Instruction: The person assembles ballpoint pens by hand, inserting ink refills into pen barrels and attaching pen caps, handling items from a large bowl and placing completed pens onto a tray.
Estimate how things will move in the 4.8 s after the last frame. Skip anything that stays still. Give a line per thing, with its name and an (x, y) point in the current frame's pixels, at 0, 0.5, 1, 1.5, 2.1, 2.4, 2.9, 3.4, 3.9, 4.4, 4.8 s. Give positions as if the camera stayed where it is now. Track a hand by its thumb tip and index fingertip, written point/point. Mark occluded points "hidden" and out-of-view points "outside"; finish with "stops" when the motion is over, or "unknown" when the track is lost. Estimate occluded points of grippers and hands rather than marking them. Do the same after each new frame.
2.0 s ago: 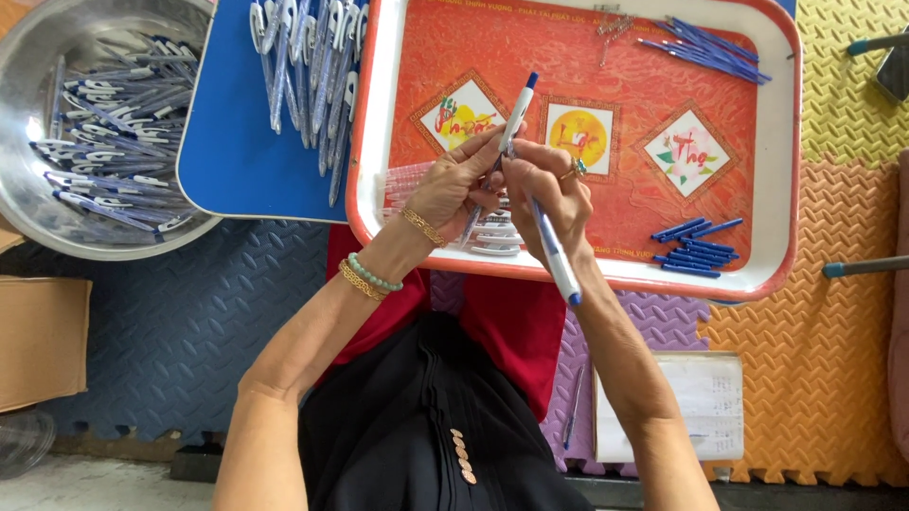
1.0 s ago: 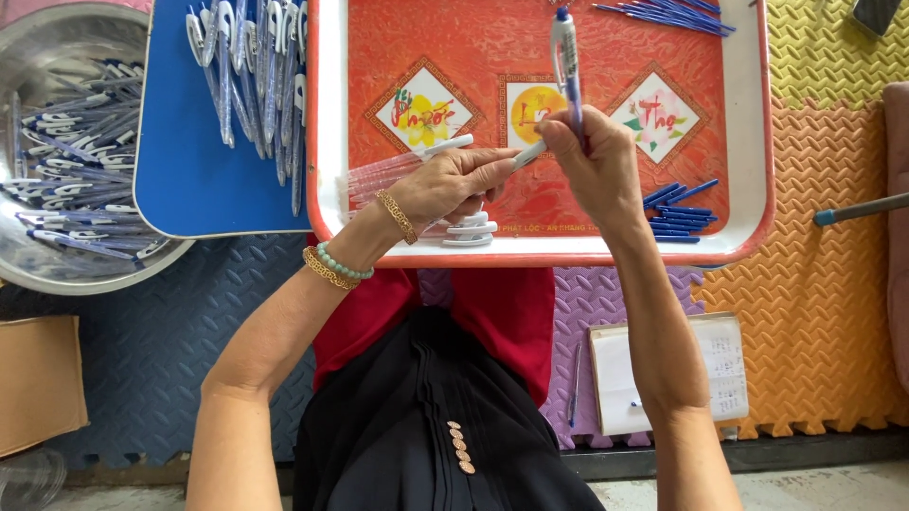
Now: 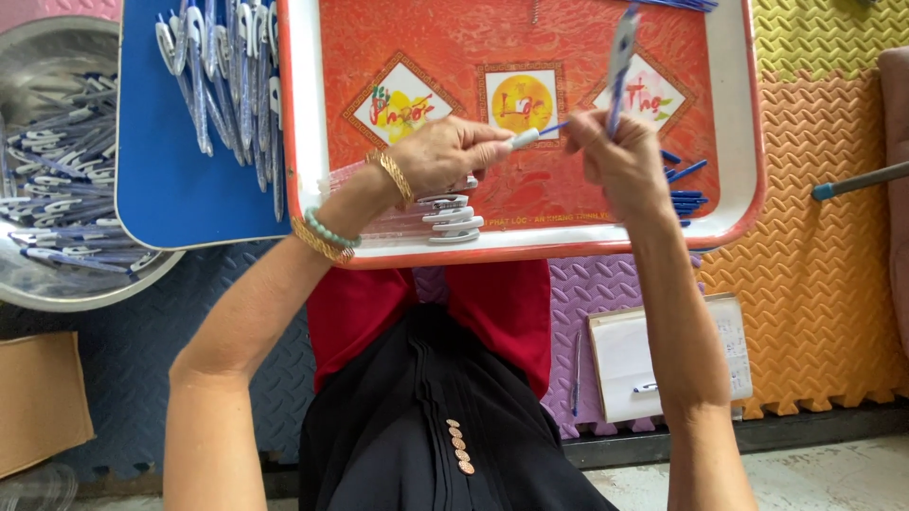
blue and white ballpoint pen: (619, 71) (688, 51) (747, 43) (721, 13) (641, 134) (686, 120) (625, 145) (583, 132) (573, 151) (616, 63) (633, 44)
clear pen barrel with white clip: (486, 149) (459, 83) (427, 90) (391, 129) (383, 142) stops
clear pen barrel with white clip: hidden hidden hidden hidden hidden hidden (365, 106) (431, 154) (441, 164) (461, 176) (471, 195)
thin blue ink refill: (551, 129) (601, 101) (646, 64) (632, 12) stops
dark blue pen plunger: hidden hidden hidden hidden hidden hidden hidden hidden hidden (513, 104) (559, 118)
left hand: (505, 147)/(517, 141) (479, 98)/(465, 93) (474, 107)/(452, 98) (405, 147)/(407, 114) (256, 77)/(231, 66) (246, 81)/(237, 81) (401, 128)/(411, 95) (454, 167)/(468, 124) (462, 176)/(469, 128) (475, 189)/(494, 144) (482, 200)/(510, 164)
right hand: (577, 112)/(573, 125) (663, 86)/(658, 107) (715, 57)/(704, 70) (694, 38)/(692, 64) (639, 144)/(641, 137) (662, 130)/(651, 144) (531, 138)/(536, 133) (492, 131)/(504, 126) (483, 143)/(492, 142) (539, 94)/(515, 92) (594, 74)/(583, 108)

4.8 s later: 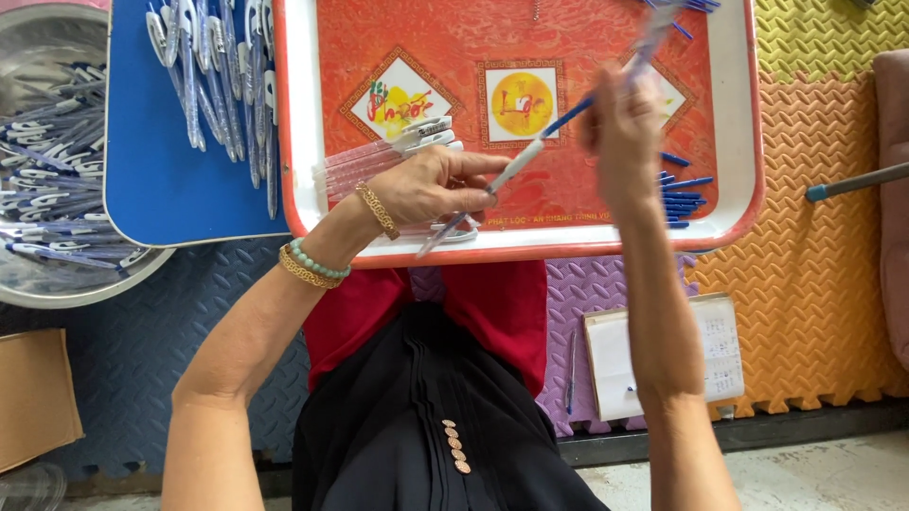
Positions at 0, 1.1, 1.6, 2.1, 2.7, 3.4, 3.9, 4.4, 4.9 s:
blue and white ballpoint pen: (646, 43) (601, 82) (613, 82) (596, 86) (686, 29) (705, 142) (738, 339) (638, 296) (561, 215)
clear pen barrel with white clip: (483, 196) (449, 47) (430, 98) (537, 101) (481, 109) (420, 117) (403, 134) stops
thin blue ink refill: hidden (575, 109) (594, 106) (589, 114) (652, 15) (645, 17) (637, 18) stops
dark blue pen plunger: (568, 116) hidden hidden hidden (661, 153) stops
left hand: (489, 199)/(518, 163) (480, 61)/(460, 67) (448, 99)/(438, 104) (546, 120)/(541, 107) (471, 37)/(490, 21) (444, 156)/(434, 102) (248, 48)/(216, 19) (241, 97)/(232, 104) (341, 172)/(346, 135)
right hand: (605, 72)/(593, 106) (589, 116)/(587, 108) (612, 112)/(617, 100) (586, 115)/(597, 118) (678, 47)/(686, 58) outside (690, 369)/(645, 378) (631, 308)/(564, 302) (497, 212)/(519, 197)

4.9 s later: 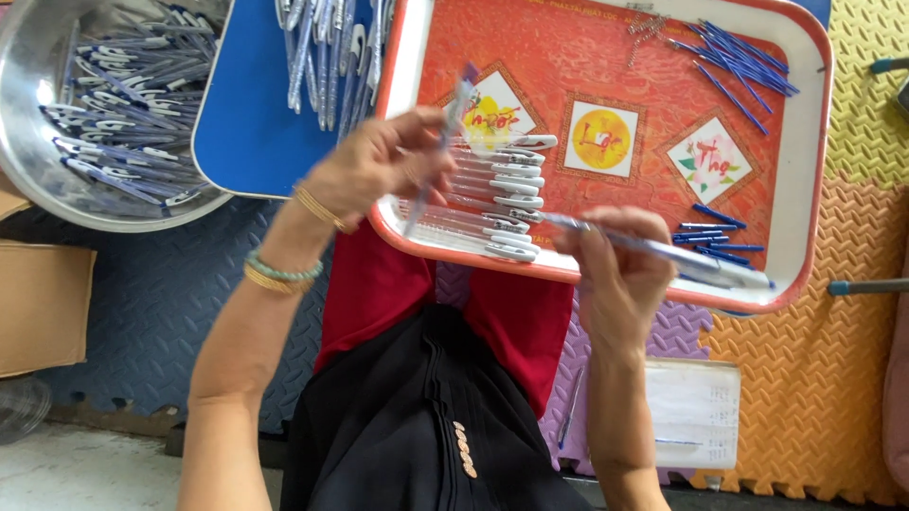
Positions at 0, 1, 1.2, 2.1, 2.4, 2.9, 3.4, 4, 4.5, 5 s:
blue and white ballpoint pen: (646, 246) (620, 236) (620, 236) (639, 154) (744, 106) (695, 113) (764, 111) (809, 125) (847, 138) (812, 158)
clear pen barrel with white clip: (440, 149) (509, 213) (507, 215) (518, 227) (497, 218) (546, 168) (507, 124) (552, 71) (572, 81) (518, 127)
thin blue ink refill: hidden hidden hidden hidden (563, 166) (613, 160) (647, 145) (690, 145) (756, 115) (741, 116)
dark blue pen plunger: hidden hidden hidden hidden (645, 146) (613, 183) (682, 163) (722, 165) (779, 139) (728, 202)
left hand: (450, 159)/(460, 127) (519, 230)/(541, 187) (516, 233)/(537, 184) (520, 239)/(546, 188) (490, 232)/(528, 190) (527, 180)/(571, 165) (493, 124)/(493, 130) (541, 83)/(538, 85) (544, 71)/(530, 84) (502, 133)/(510, 125)
right hand: (583, 230)/(607, 221) (547, 205)/(559, 207) (546, 207)/(559, 208) (564, 170)/(556, 164) (688, 120)/(674, 144) (638, 150)/(617, 156) (711, 133)/(699, 139) (757, 136)/(741, 148) (820, 113)/(816, 144) (760, 192)/(750, 196)

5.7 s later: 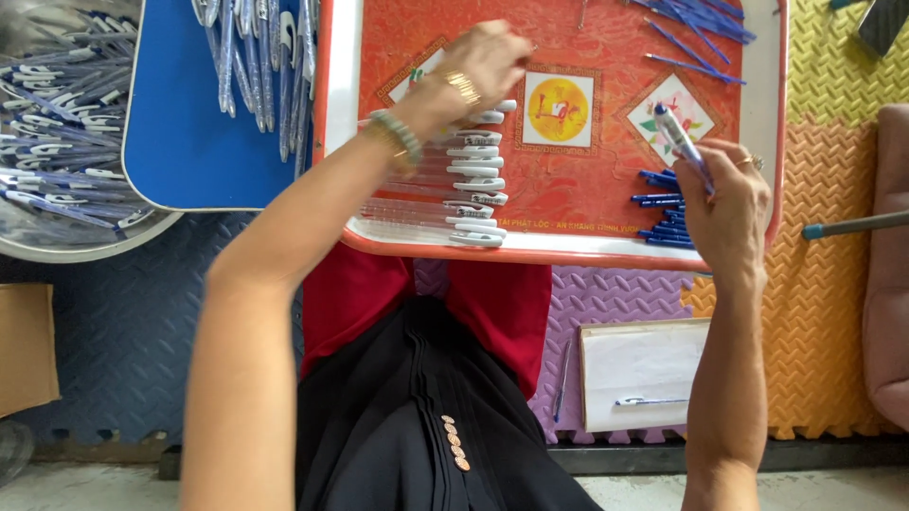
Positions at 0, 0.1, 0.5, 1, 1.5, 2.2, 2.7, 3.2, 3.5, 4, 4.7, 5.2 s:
blue and white ballpoint pen: (685, 149) (684, 152) (744, 181) (764, 195) (619, 152) (612, 151) (601, 155) (631, 155) (607, 167) (595, 168) (599, 171) (661, 98)
clear pen barrel with white clip: hidden hidden hidden (300, 14) (461, 126) (484, 152) (478, 162) (478, 167) (482, 167) (479, 167) (481, 167) (474, 181)
dark blue pen plunger: hidden hidden hidden hidden hidden hidden hidden hidden hidden hidden (510, 86) (524, 108)
left hand: (521, 73)/(516, 73) (532, 57)/(538, 54) (299, 17)/(294, 24) (302, 54)/outside (460, 151)/(472, 96) (478, 164)/(501, 121) (476, 173)/(488, 123) (473, 172)/(498, 132) (477, 175)/(503, 129) (474, 180)/(495, 128) (480, 182)/(490, 128) (476, 194)/(500, 150)
right hand: (686, 162)/(683, 154) (681, 164)/(680, 156) (715, 195)/(704, 195) (736, 190)/(683, 205) (533, 143)/(543, 133) (532, 133)/(541, 129) (514, 137)/(523, 131) (569, 134)/(573, 136) (523, 149)/(533, 148) (517, 150)/(529, 148) (519, 150)/(528, 147) (566, 108)/(550, 111)

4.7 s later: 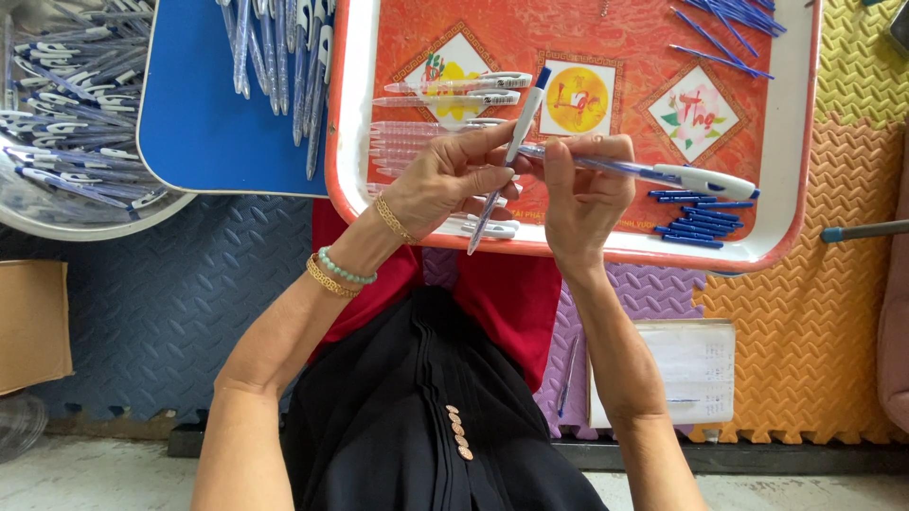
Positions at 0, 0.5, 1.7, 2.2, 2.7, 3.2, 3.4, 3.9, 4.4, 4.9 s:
blue and white ballpoint pen: (636, 169) (710, 94) (696, 125) (827, 69) (834, 70) (847, 63) (845, 54) (840, 61) (847, 90) (770, 151)
clear pen barrel with white clip: (508, 160) (502, 175) (502, 184) (521, 92) (601, 21) (639, 37) (623, 44) (510, 89) (474, 122) (474, 122)
thin blue ink refill: hidden hidden (580, 144) (688, 78) (702, 72) (721, 59) (732, 51) (718, 82) (706, 88) (706, 88)
dark blue pen plunger: (543, 78) (556, 101) (723, 179) (723, 179) (723, 179) (723, 179) (723, 179) (723, 179) (723, 179) hidden
left hand: (510, 175)/(522, 121) (506, 188)/(531, 143) (495, 196)/(529, 159) (526, 94)/(531, 100) (609, 56)/(620, 35) (642, 65)/(636, 44) (645, 65)/(629, 56) (529, 97)/(543, 78) (322, 52)/(311, 50) (320, 40)/(319, 1)
right hand: (554, 144)/(562, 142) (608, 102)/(589, 104) (639, 146)/(633, 135) (763, 70)/(749, 94) (787, 61)/(775, 78) (804, 49)/(793, 70) (803, 40)/(792, 59) (805, 70)/(807, 72) (778, 121)/(762, 127) (756, 150)/(681, 158)

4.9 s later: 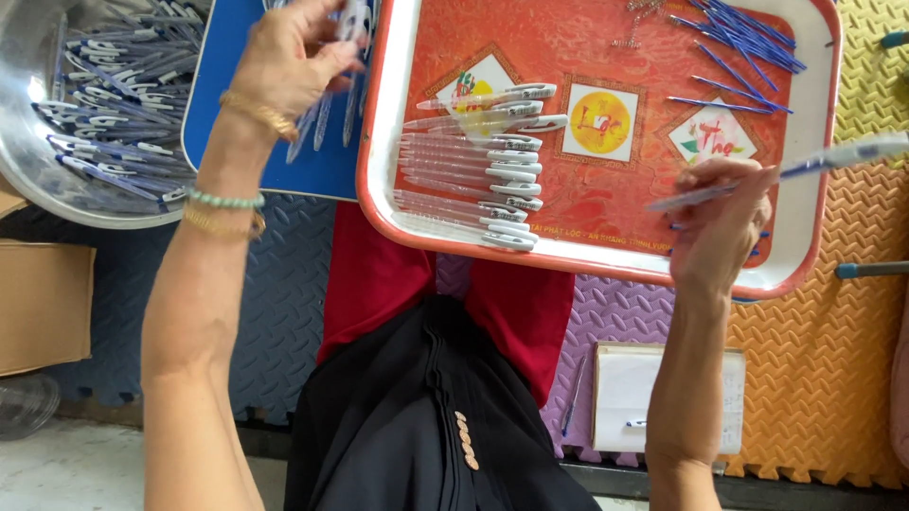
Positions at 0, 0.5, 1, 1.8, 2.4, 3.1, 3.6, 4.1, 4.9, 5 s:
blue and white ballpoint pen: (781, 173) (647, 182) (645, 181) (665, 221) (866, 136) (675, 211) (726, 104) hidden hidden hidden
clear pen barrel with white clip: (338, 50) (500, 164) (505, 173) (531, 170) (535, 196) (526, 182) (546, 105) (479, 148) stops
thin blue ink refill: hidden hidden hidden hidden (652, 170) (646, 187) (723, 109) stops
dark blue pen plunger: hidden hidden (561, 102) (586, 120) (727, 163) (712, 194) (703, 214) stops
left hand: (362, 50)/(365, 15) (506, 139)/(532, 124) (521, 123)/(536, 156) (557, 140)/(555, 178) (580, 191)/(599, 171) (587, 184)/(595, 171) (580, 132)/(561, 129) (553, 170)/(518, 155) (343, 58)/(324, 66) (337, 59)/(328, 67)
right hand: (767, 172)/(695, 177) (570, 169)/(585, 166) (565, 159)/(582, 158) (651, 197)/(588, 184) (784, 136)/(752, 164) (683, 201)/(680, 182) (726, 117)/(733, 98) (635, 468)/(625, 477) outside/(702, 495) outside

